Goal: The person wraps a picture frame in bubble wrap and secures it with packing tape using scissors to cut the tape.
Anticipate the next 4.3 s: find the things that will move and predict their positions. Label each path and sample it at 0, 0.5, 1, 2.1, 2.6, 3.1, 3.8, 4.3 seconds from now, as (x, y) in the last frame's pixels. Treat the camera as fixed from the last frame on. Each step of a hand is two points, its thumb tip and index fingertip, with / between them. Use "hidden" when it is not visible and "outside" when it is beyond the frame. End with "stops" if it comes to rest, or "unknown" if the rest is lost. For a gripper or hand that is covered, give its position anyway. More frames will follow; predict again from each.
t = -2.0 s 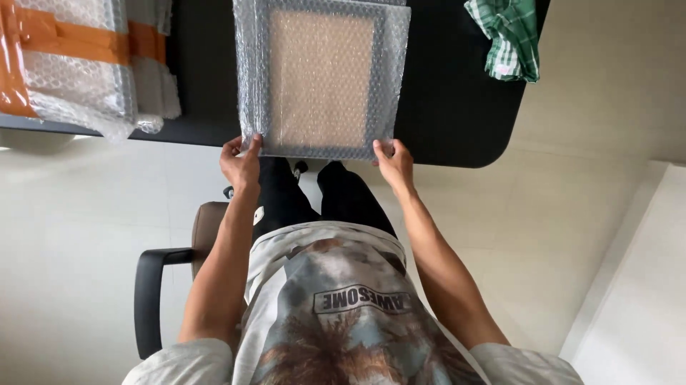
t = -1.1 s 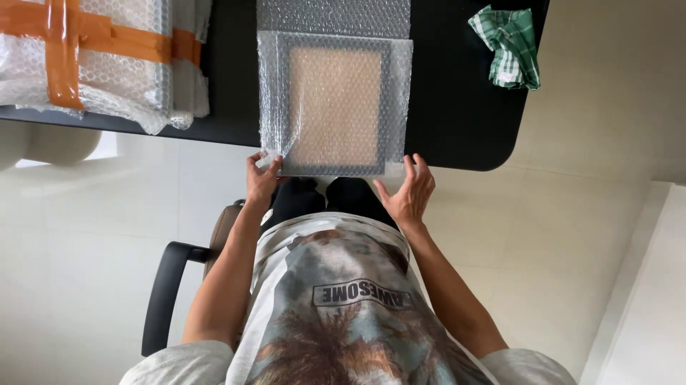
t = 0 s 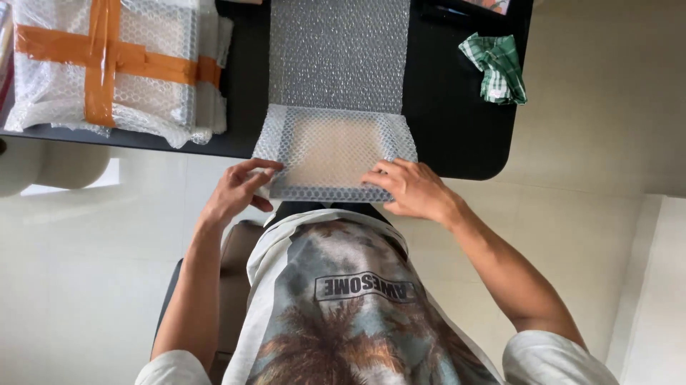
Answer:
picture frame in bubble wrap: (334, 153) (337, 86) (343, 28) (343, 73) (341, 80) (342, 74) (341, 65) (345, 78)
left hand: (271, 172)/(279, 164) (275, 90)/(269, 71) (278, 17)/(272, 20) (290, 41)/(283, 41) (288, 49)/(281, 49) (282, 60)/(273, 44) (290, 102)/(287, 83) (289, 124)/(278, 122)
right hand: (387, 204)/(367, 182) (407, 97)/(387, 79) (423, 3)/outside (399, 58)/(401, 63) (399, 67)/(401, 68) (395, 65)/(404, 54) (384, 99)/(398, 78) (398, 124)/(406, 132)

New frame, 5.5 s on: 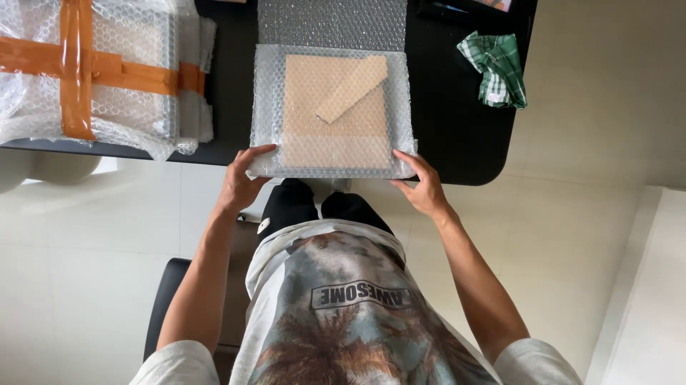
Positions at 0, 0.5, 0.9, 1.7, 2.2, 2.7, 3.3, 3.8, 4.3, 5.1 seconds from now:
picture frame in bubble wrap: (334, 111) (335, 130) (342, 138) (337, 31) (335, 67) (330, 63) (329, 73) (332, 76) (328, 83) (327, 81)
left hand: (273, 174)/(275, 142) (267, 174)/(272, 156) (273, 161)/(269, 140) outside/(267, 5) (283, 16)/(275, 34) (272, 25)/outside outside (312, 40)/(311, 45) (311, 66)/(317, 55) (306, 76)/(312, 48)
right hand: (390, 182)/(391, 150) (409, 178)/(407, 158) (417, 163)/(421, 142) outside/(407, 10) (399, 30)/(407, 42) (391, 39)/(407, 19) (350, 7)/outside (361, 41)/(355, 41) outside (326, 25)/(331, 10)

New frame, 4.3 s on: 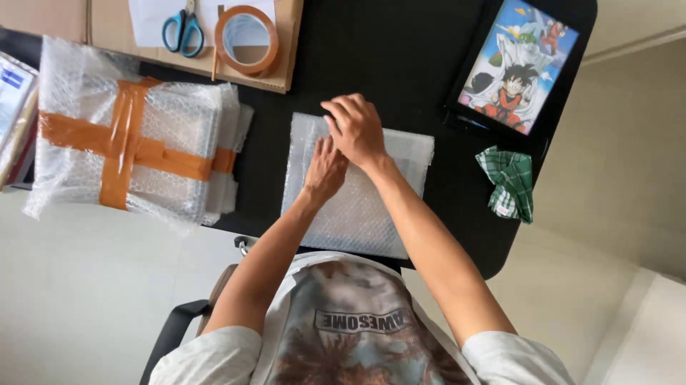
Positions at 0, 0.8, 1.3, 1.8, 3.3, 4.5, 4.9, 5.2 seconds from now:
roll of orange packing tape: (247, 40) (356, 122) (372, 145) stops
left hand: (341, 163)/(348, 152) (335, 170)/(344, 147) (332, 158)/(340, 145) (337, 162)/(341, 144) (375, 161)/(375, 158) stops
right hand: (327, 117)/(323, 108) (363, 153)/(369, 139) (369, 172)/(374, 165) (370, 175)/(372, 166) (369, 175)/(374, 167) stops

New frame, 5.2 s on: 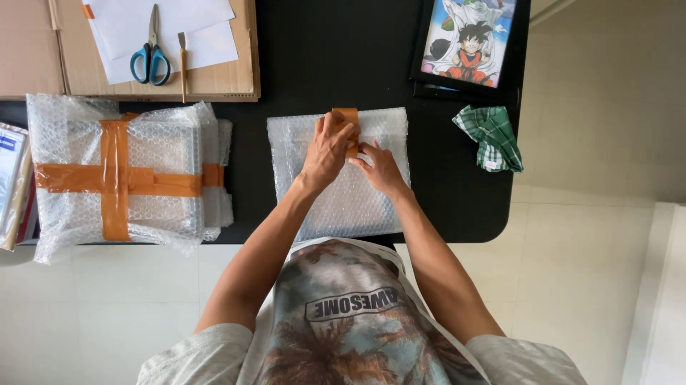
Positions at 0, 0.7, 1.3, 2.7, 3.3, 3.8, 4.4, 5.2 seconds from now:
right hand: (348, 160)/(352, 152) (348, 161)/(352, 154) (348, 162)/(351, 153) (349, 162)/(352, 155) (349, 162)/(352, 155) (349, 162)/(353, 155) (350, 163)/(354, 155) (355, 147)/(356, 133)

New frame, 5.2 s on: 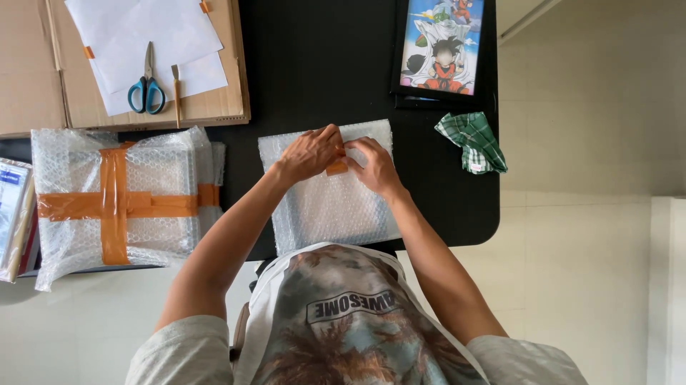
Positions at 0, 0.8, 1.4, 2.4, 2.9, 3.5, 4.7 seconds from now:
roll of orange packing tape: (334, 152) (332, 154) (333, 153) (330, 155) (333, 154) (337, 171) (336, 175)
left hand: (341, 156)/(334, 145) (339, 163)/(330, 142) (343, 160)/(338, 154) (336, 152)/(330, 152) (322, 117)/(322, 116) (325, 131)/(324, 128) (328, 134)/(326, 134)
right hand: (341, 160)/(341, 147) (340, 158)/(341, 159) (340, 166)/(340, 158) (331, 163)/(334, 135) (321, 154)/(337, 127) (322, 164)/(338, 144) (321, 147)/(339, 149)

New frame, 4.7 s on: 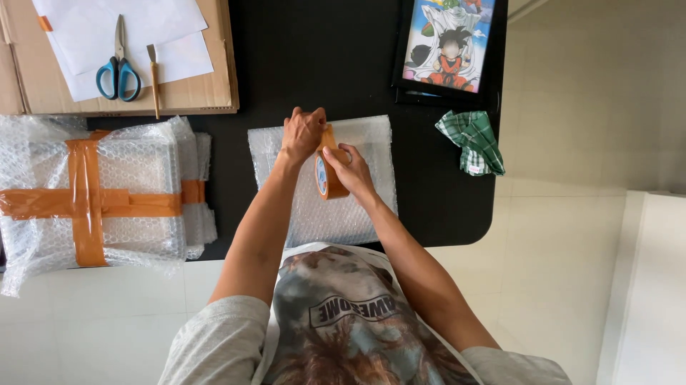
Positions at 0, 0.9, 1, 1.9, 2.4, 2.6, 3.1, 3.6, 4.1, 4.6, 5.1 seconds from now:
picture frame in bubble wrap: (324, 183) (324, 183) (324, 183) (328, 182) (334, 184) (341, 161) (331, 82) (329, 77) (341, 116) (339, 156) (340, 125)
roll of orange packing tape: (332, 173) (329, 173) (329, 172) (332, 177) (344, 170) (353, 164) (354, 212) (349, 212) (350, 211) (345, 231) (342, 170)
left hand: (324, 126)/(321, 126) (315, 147)/(321, 140) (312, 148)/(325, 134) (294, 200)/(272, 203) (300, 190)/(297, 208) (303, 163)/(296, 170) (278, 87)/(271, 96) (258, 77)/(261, 71) (284, 111)/(277, 125) (271, 141)/(270, 152) (291, 134)/(273, 98)
right hand: (319, 148)/(337, 147) (321, 151)/(337, 148) (325, 153)/(341, 149) (324, 178)/(329, 184) (342, 159)/(333, 163) (337, 171)/(341, 154) (344, 207)/(343, 212) (348, 207)/(341, 202) (340, 215)/(354, 179) (333, 206)/(344, 186) (341, 128)/(323, 135)

